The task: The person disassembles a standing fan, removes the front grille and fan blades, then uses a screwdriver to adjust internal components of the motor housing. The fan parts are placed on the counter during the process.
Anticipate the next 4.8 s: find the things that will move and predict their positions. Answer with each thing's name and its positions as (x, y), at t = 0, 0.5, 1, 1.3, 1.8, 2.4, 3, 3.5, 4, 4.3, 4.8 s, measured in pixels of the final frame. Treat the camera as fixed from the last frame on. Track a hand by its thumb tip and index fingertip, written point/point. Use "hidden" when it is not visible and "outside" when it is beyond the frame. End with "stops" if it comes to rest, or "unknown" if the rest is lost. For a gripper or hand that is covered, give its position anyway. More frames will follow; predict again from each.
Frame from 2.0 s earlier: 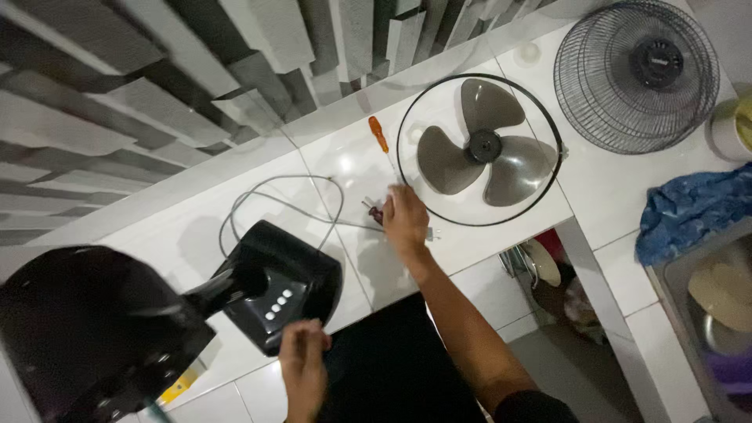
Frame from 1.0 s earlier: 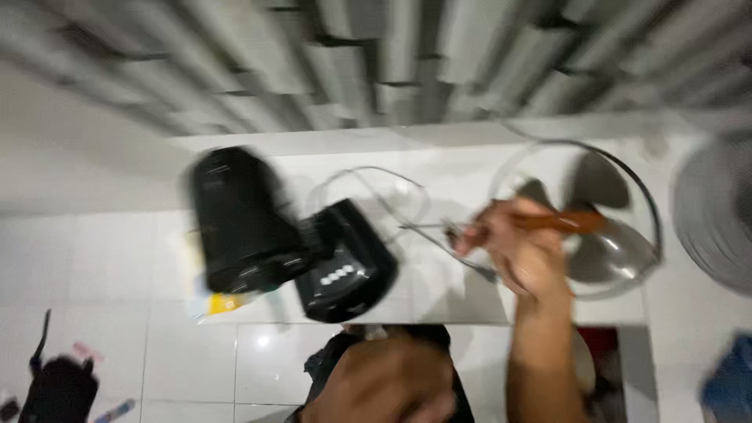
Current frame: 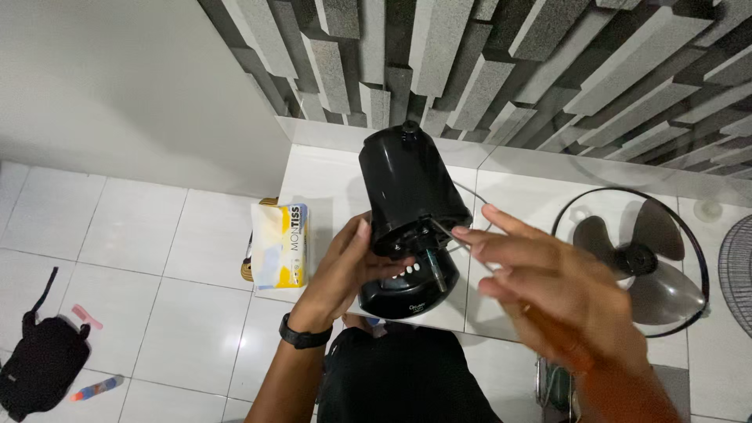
long orange-handled screwdriver: (543, 320) (580, 296) (521, 346) (558, 316) (586, 240) (586, 178) (571, 160) (593, 193) (607, 264) (606, 175) (445, 206)
black fan body with motor housing and base: (411, 221) (411, 220) (415, 222) (421, 227) (424, 223) (423, 221) (423, 221) (422, 222) (426, 223) stops
left hand: (363, 218)/(386, 214) (402, 244)/(395, 209) (422, 233)/(414, 213) (420, 230)/(421, 216) (418, 229)/(420, 217) (412, 227)/(411, 221) (413, 230)/(412, 228) (410, 232)/(410, 220) (415, 233)/(418, 218) stops
right hand: (477, 279)/(485, 261) (507, 262)/(522, 249) (454, 280)/(475, 269) (464, 261)/(470, 250) (488, 224)/(498, 231) (508, 186)/(502, 198) (535, 162)/(526, 173) (545, 192)/(541, 199) (530, 247)/(533, 239) (582, 175)/(573, 183) (436, 251)/(454, 222)

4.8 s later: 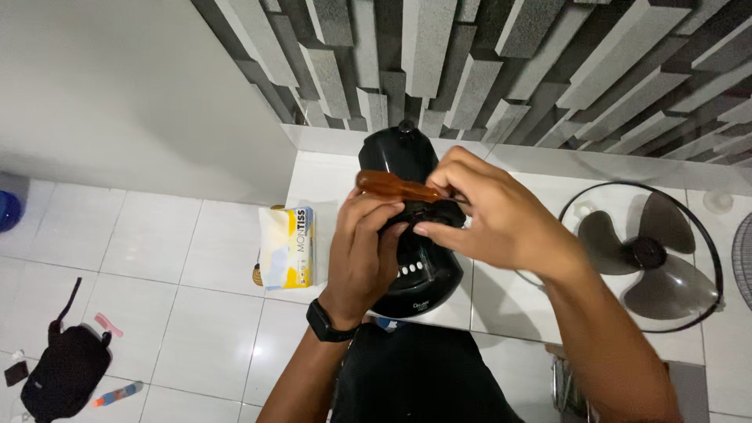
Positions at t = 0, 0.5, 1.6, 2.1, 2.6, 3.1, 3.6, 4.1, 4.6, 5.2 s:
long orange-handled screwdriver: (423, 193) (407, 193) (401, 190) (404, 186) (401, 186) (404, 193) (456, 215) (467, 198) (471, 194) (470, 178)
left hand: (402, 220)/(398, 206) (398, 225)/(398, 202) (396, 213)/(396, 202) (383, 223)/(379, 191) (391, 216)/(386, 195) (394, 224)/(395, 211) (387, 236)/(378, 209) (377, 244)/(358, 224) (393, 240)/(376, 231) (372, 207)/(378, 184)
right hand: (418, 238)/(434, 209) (410, 233)/(427, 206) (403, 230)/(426, 206) (404, 228)/(421, 204) (400, 229)/(422, 197) (408, 241)/(424, 208) (441, 246)/(453, 221) (444, 228)/(455, 196) (445, 217)/(460, 184) (444, 206)/(451, 159)

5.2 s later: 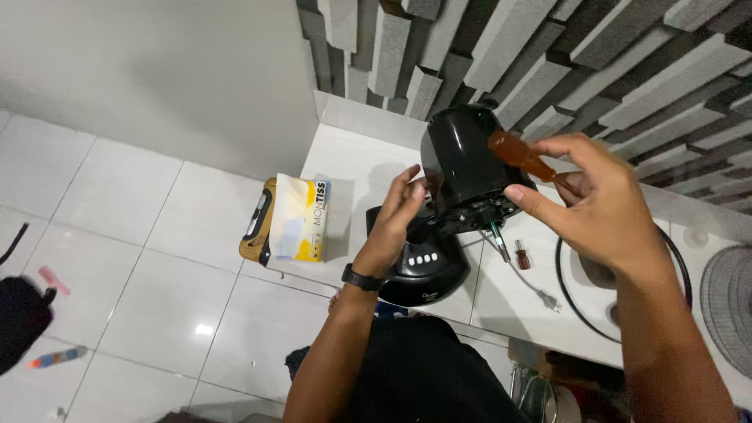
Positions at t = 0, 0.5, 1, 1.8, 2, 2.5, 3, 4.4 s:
long orange-handled screwdriver: (545, 173) (574, 184) (578, 236) (452, 264) (444, 262) (434, 257) (436, 256) (454, 260)
black fan body with motor housing and base: (454, 202) (445, 208) (423, 186) (432, 193) (434, 196) (431, 202) (432, 201) (438, 200)
left hand: (418, 191)/(417, 170) (429, 226)/(435, 198) (419, 211)/(411, 188) (407, 240)/(401, 221) (434, 233)/(465, 154) (444, 228)/(476, 154) (445, 230)/(477, 156) (453, 230)/(485, 161)
right hand: (513, 196)/(527, 152) (556, 189)/(545, 192) (549, 210)/(541, 218) (455, 224)/(477, 211) (457, 226)/(475, 212) (460, 229)/(474, 215) (460, 229)/(476, 217) (472, 231)/(487, 213)

